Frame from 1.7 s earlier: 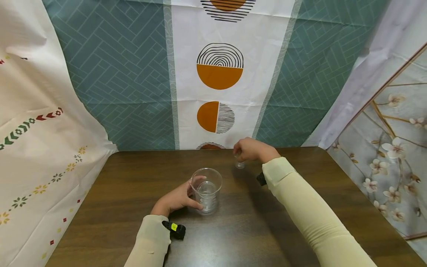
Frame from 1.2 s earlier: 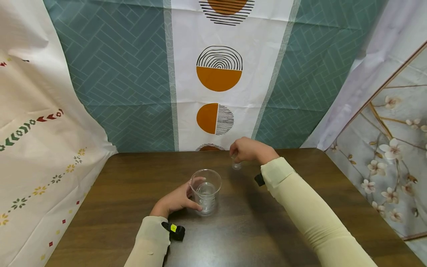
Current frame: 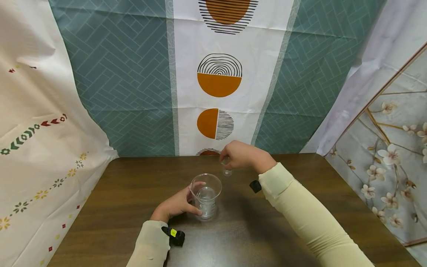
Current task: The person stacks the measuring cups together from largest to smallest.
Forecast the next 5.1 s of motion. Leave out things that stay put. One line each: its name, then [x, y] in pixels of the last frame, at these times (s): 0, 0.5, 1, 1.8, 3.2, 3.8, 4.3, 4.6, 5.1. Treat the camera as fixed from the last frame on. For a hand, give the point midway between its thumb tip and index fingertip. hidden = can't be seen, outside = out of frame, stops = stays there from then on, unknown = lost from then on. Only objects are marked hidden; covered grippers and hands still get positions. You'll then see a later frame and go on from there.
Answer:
small clear measuring cup: [227, 168] [224, 169] [221, 170] [214, 173] [207, 183] [207, 187] [206, 189] [206, 191] [206, 194]
right hand: [220, 166] [217, 167] [215, 168] [207, 172] [200, 184] [200, 186] [200, 188] [199, 190] [200, 192]

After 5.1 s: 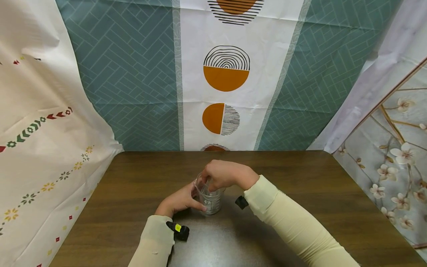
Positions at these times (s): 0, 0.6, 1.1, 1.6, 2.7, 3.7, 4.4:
small clear measuring cup: [211, 190] [211, 192] [211, 194] [210, 196] [210, 199] stops

